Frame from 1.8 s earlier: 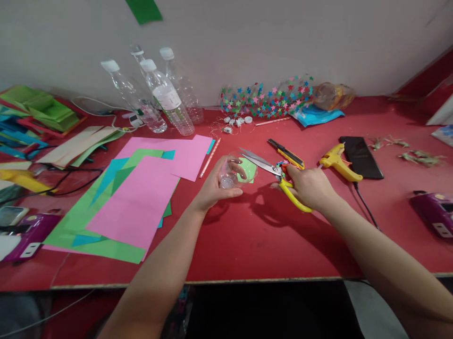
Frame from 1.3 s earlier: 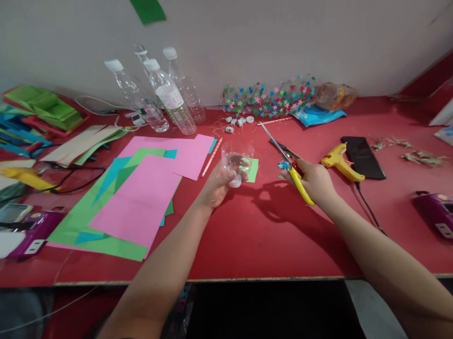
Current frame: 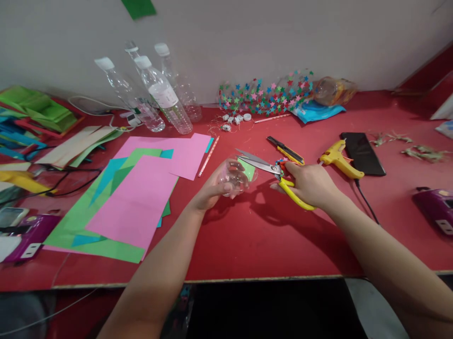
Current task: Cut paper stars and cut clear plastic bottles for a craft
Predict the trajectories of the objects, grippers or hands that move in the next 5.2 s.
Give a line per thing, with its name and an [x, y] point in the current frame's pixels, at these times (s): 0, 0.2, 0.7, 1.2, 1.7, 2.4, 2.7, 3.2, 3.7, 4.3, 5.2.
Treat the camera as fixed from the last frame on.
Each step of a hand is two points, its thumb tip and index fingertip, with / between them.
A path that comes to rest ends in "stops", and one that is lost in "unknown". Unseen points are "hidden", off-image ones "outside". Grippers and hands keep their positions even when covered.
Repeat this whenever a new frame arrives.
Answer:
left hand: [233, 188]/[241, 169] [231, 190]/[241, 171] [229, 189]/[241, 170] [227, 191]/[242, 172] [227, 184]/[237, 166] [224, 183]/[237, 169] [216, 168]/[238, 163] [216, 159]/[237, 164] [217, 164]/[238, 167] [211, 160]/[240, 167] [218, 162]/[237, 164]

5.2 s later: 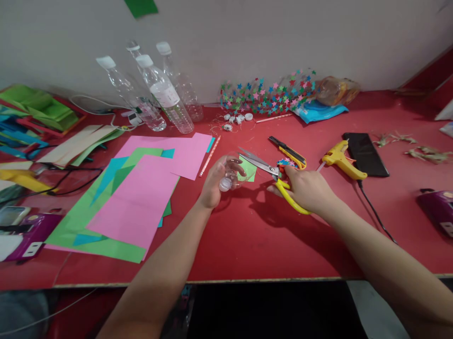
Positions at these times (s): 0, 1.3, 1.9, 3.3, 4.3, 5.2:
clear cut bottle top with white cap: [230, 173] [232, 174] [230, 180] [230, 158] [221, 155] [219, 154]
scissors with yellow and red handles: [276, 172] [282, 168] [278, 174] [281, 168] [282, 169] [286, 158]
left hand: [220, 162]/[239, 164] [219, 160]/[242, 163] [218, 153]/[243, 172] [226, 160]/[229, 148] [235, 163]/[214, 150] [224, 160]/[213, 152]
right hand: [269, 183]/[286, 179] [271, 177]/[289, 177] [270, 185]/[286, 180] [271, 173]/[289, 181] [271, 173]/[288, 181] [283, 171]/[290, 165]

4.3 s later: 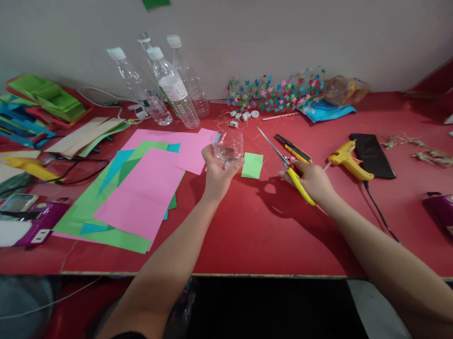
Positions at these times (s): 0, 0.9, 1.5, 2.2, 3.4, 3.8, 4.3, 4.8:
clear cut bottle top with white cap: [229, 150] [226, 149] [231, 154] [235, 155] [319, 148] [315, 147] [314, 149] [309, 149]
scissors with yellow and red handles: [289, 167] [293, 157] [305, 146] [297, 129] stops
small light green paper square: [252, 166] [252, 166] [252, 166] [252, 166] [249, 179] [247, 184] [212, 210] [212, 210]
left hand: [243, 158]/[222, 145] [232, 155]/[220, 147] [241, 161]/[227, 148] [244, 163]/[231, 149] [261, 162]/[263, 146] [244, 180]/[248, 173] [277, 181]/[280, 160] [245, 205]/[251, 202]
right hand: [277, 170]/[294, 179] [289, 169]/[297, 164] [312, 150]/[314, 149] [292, 145]/[295, 143] [309, 160]/[321, 135] [308, 162]/[319, 136] [308, 162]/[321, 134] [302, 165]/[314, 137]

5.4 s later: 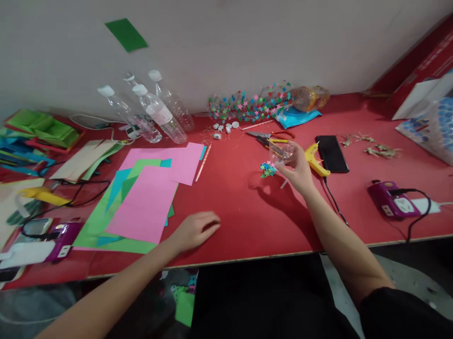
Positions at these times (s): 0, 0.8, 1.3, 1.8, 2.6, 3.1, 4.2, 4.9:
clear cut bottle top with white cap: [282, 153] [294, 153] [287, 154] [276, 157] [239, 174] [234, 172] [238, 174] [236, 176]
black smartphone: [332, 153] [332, 153] [332, 153] [332, 153] [332, 153] [329, 150] [341, 138] [291, 151]
left hand: [218, 225]/[220, 228] [252, 175]/[250, 178] [249, 231]/[259, 206] [209, 252]/[228, 245] [246, 173]/[238, 168] [238, 172]/[233, 165] [243, 176]/[236, 166] [243, 178]/[236, 167]
right hand: [276, 166]/[285, 143] [285, 162]/[297, 137] [281, 164]/[292, 140] [272, 170]/[280, 146] [258, 179]/[255, 184] [322, 155]/[339, 150] [344, 139]/[341, 137] [297, 171]/[301, 141]

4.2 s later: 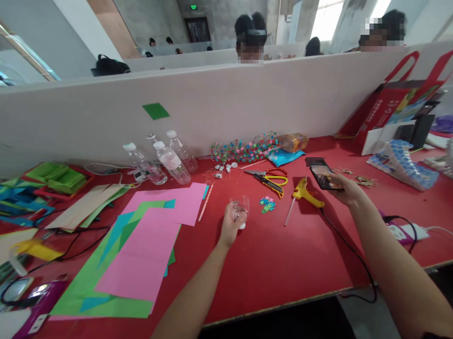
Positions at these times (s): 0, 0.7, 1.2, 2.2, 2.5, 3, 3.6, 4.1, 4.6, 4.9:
clear cut bottle top with white cap: [240, 211] [239, 213] [240, 213] [241, 214] [241, 213] [241, 213] [237, 209] [230, 172] [230, 175] [221, 173]
black smartphone: [324, 174] [287, 188] [287, 189] [287, 190] [286, 191] [284, 193] [283, 196] [258, 179] stops
left hand: [245, 213]/[237, 203] [246, 214]/[238, 204] [247, 215]/[238, 204] [248, 217]/[240, 205] [248, 217]/[239, 205] [249, 217]/[239, 205] [241, 211]/[237, 203] [216, 166]/[239, 164] [219, 165]/[242, 169] [211, 168]/[225, 170]
right hand: [327, 174]/[324, 173] [293, 206]/[292, 179] [285, 211]/[291, 179] [292, 199]/[287, 184] [292, 201]/[288, 188] [289, 207]/[287, 189] [288, 204]/[285, 192] [265, 174]/[261, 170] [260, 175]/[254, 173] [263, 173]/[254, 173]

